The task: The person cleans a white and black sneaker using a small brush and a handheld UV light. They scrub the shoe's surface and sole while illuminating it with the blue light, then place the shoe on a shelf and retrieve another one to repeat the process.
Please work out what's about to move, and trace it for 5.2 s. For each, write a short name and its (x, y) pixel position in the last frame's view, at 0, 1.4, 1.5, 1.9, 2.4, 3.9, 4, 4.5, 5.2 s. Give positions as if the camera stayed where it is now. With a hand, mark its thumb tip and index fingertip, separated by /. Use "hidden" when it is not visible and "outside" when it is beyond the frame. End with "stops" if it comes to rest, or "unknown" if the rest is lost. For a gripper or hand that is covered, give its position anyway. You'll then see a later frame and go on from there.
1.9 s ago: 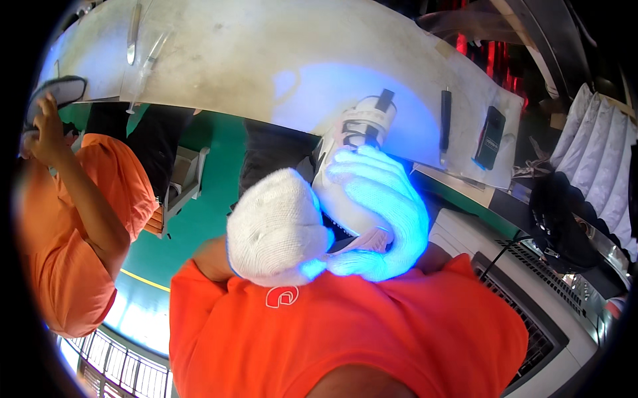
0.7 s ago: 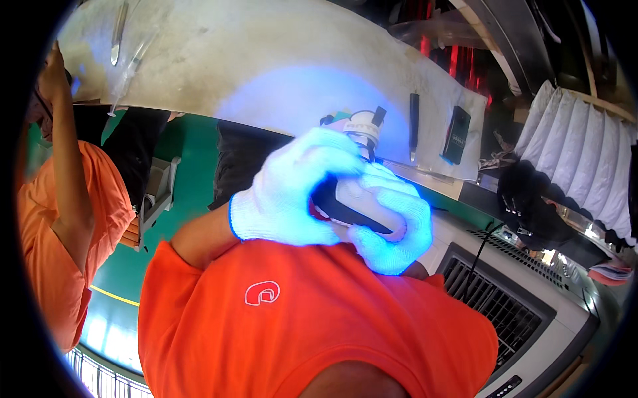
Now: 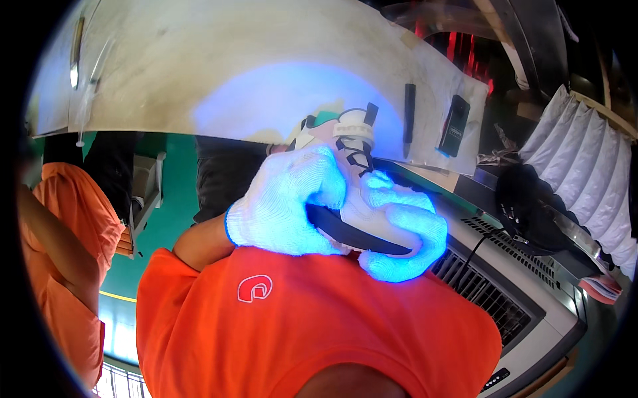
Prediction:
white and black sneaker with pink sole: (351, 179) (342, 124) (343, 123) (335, 104) (311, 114) (431, 114) (433, 126) (435, 143) (413, 144)
left hand: (344, 237)/(328, 207) (327, 158)/(320, 136) (326, 161)/(318, 135) (326, 162)/(336, 124) (249, 91)/(279, 52) (398, 143)/(404, 69) (400, 154)/(411, 83) (399, 166)/(417, 89) (369, 172)/(394, 92)
right hand: (361, 251)/(396, 206) (343, 163)/(361, 123) (344, 164)/(360, 125) (336, 139)/(342, 108) (373, 107)/(374, 97) (458, 167)/(461, 81) (455, 185)/(458, 83) (435, 216)/(453, 92) (436, 192)/(434, 91)

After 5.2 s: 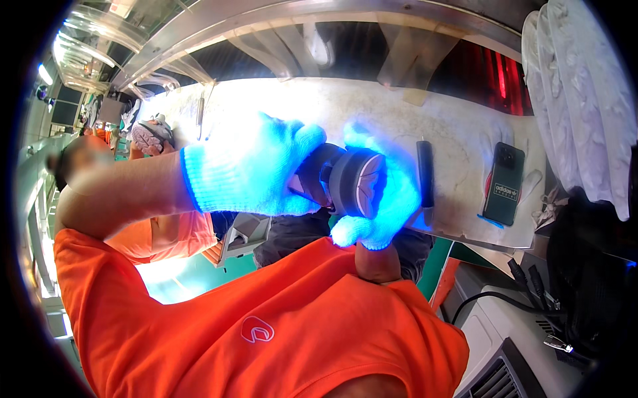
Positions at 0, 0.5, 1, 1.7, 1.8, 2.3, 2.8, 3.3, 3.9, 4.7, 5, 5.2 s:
white and black sneaker with pink sole: (339, 179) (359, 182) (380, 191) (329, 223) (319, 219) (276, 198) (263, 181) (263, 181) (267, 198) (264, 188) stops
black-handled tool: (426, 179) (426, 179) (426, 179) (426, 179) (426, 179) (424, 164) (316, 164) (294, 166) (258, 208) (284, 173) (283, 178) (282, 180)
left hand: (301, 202)/(311, 139) (319, 204)/(329, 146) (344, 199)/(349, 182) (331, 263)/(318, 222) (322, 261)/(314, 218) (268, 244)/(243, 154) (261, 225)/(251, 148) (267, 222)/(254, 147) (279, 231)/(262, 162) (277, 229)/(257, 161) (279, 227)/(259, 164) (278, 229)/(261, 165)
right hand: (354, 224)/(375, 129) (379, 246)/(391, 118) (392, 194)/(414, 129) (360, 241)/(382, 187) (339, 241)/(367, 193) (406, 163)/(436, 145) (334, 116)/(325, 126) (331, 107)/(301, 128) (272, 130)/(262, 142) (316, 108)/(295, 131) (324, 111)/(304, 139) (318, 110)/(299, 138)

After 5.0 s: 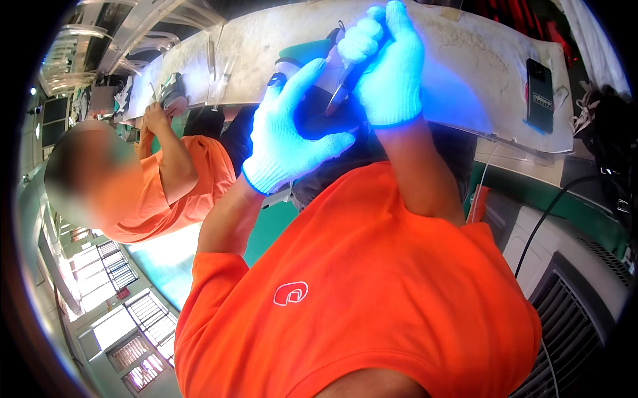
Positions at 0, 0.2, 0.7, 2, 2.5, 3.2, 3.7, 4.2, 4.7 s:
white and black sneaker with pink sole: (321, 92) (324, 92) (328, 78) (352, 80) (347, 73) (376, 64) (381, 63) (380, 67) (383, 69)
black-handled tool: (353, 70) (354, 71) (379, 59) (456, 95) (445, 86) (427, 28) (435, 46) (442, 59) (437, 57)
left hand: (342, 134)/(316, 62) (342, 136)/(318, 64) (333, 127)/(308, 60) (345, 54)/(344, 32) (377, 103)/(392, 55) (348, 102)/(349, 27) (380, 102)/(388, 26) (381, 97)/(391, 28) (381, 96)/(395, 27)
right hand: (393, 3)/(379, 24) (390, 0)/(375, 23) (406, 4)/(394, 26) (461, 59)/(462, 68) (438, 51)/(436, 56) (403, 35)/(403, 36) (465, 3)/(445, 14) (490, 30)/(461, 29) (481, 25)/(455, 28)

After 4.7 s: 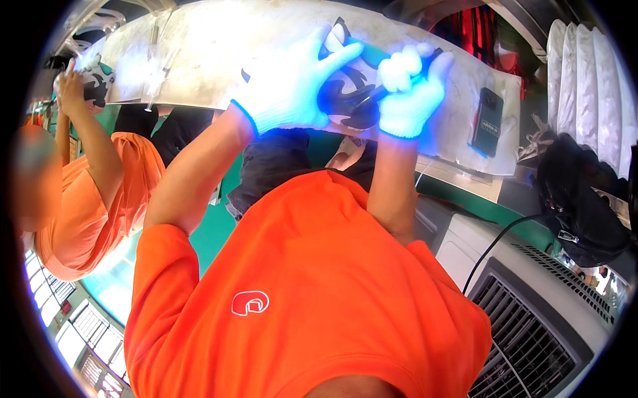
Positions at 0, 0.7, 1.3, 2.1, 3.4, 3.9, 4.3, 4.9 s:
white and black sneaker with pink sole: (337, 85) (337, 87) (333, 81) (335, 85) (200, 84) (295, 80) (316, 81) (294, 117)
black-handled tool: (397, 80) (390, 82) (396, 86) (417, 112) (423, 101) stops
left hand: (330, 111)/(361, 43) (345, 118)/(359, 41) (347, 118)/(356, 53) (337, 130)/(352, 64) (212, 134)/(177, 65) (301, 111)/(286, 58) (322, 133)/(306, 67) (262, 122)/(241, 60)
right hand: (452, 55)/(424, 55) (442, 53)/(415, 54) (440, 61)/(427, 65) (402, 95)/(431, 70) (210, 144)/(234, 53) (281, 144)/(322, 76) (345, 111)/(357, 72) (341, 135)/(346, 92)

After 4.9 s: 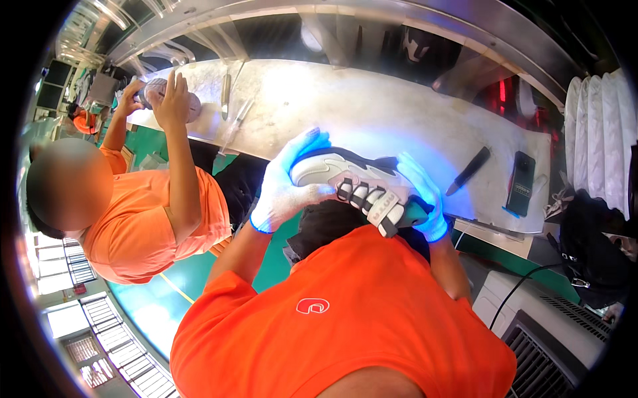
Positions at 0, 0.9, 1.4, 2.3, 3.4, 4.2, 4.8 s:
white and black sneaker with pink sole: (359, 185) (361, 185) (364, 117) (376, 114) outside outside hidden
left hand: (334, 189)/(316, 130) (329, 170)/(322, 144) (318, 106)/(319, 98) (358, 137)/(352, 92) (343, 162)/(331, 134) (409, 88)/(401, 45) (329, 89)/(334, 80)
right hand: (396, 202)/(401, 165) (395, 198)/(402, 162) (448, 146)/(479, 130) (401, 153)/(409, 147) unknown

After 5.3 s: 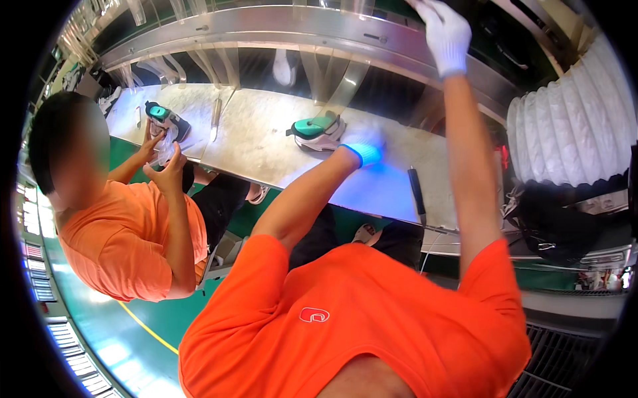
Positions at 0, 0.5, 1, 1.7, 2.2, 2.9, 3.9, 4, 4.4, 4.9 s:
white sneaker upper on green last: (319, 132) (314, 163) (311, 174) (349, 157) (388, 178) (387, 192) (387, 191) (386, 192) (375, 192) (374, 189)
black and pink shoe sole: hidden (388, 176) (385, 182) (407, 209) (398, 218) (388, 228) (388, 225) (387, 225) (381, 230) (382, 224)
left hand: (382, 150)/(375, 130) (322, 221)/(342, 209) (322, 213)/(331, 204) (350, 177)/(352, 143) (384, 200)/(385, 198) (386, 237)/(371, 227) (383, 228)/(369, 207) (380, 231)/(372, 200) (374, 223)/(381, 211) (378, 234)/(383, 201)
right hand: (420, 7)/(424, 2) (378, 232)/(382, 214) (396, 230)/(404, 198) (402, 224)/(415, 210) (410, 210)/(414, 198) (386, 234)/(401, 226) (389, 228)/(412, 211) (389, 229)/(412, 203) (372, 231)/(400, 199) (369, 227)/(406, 193)

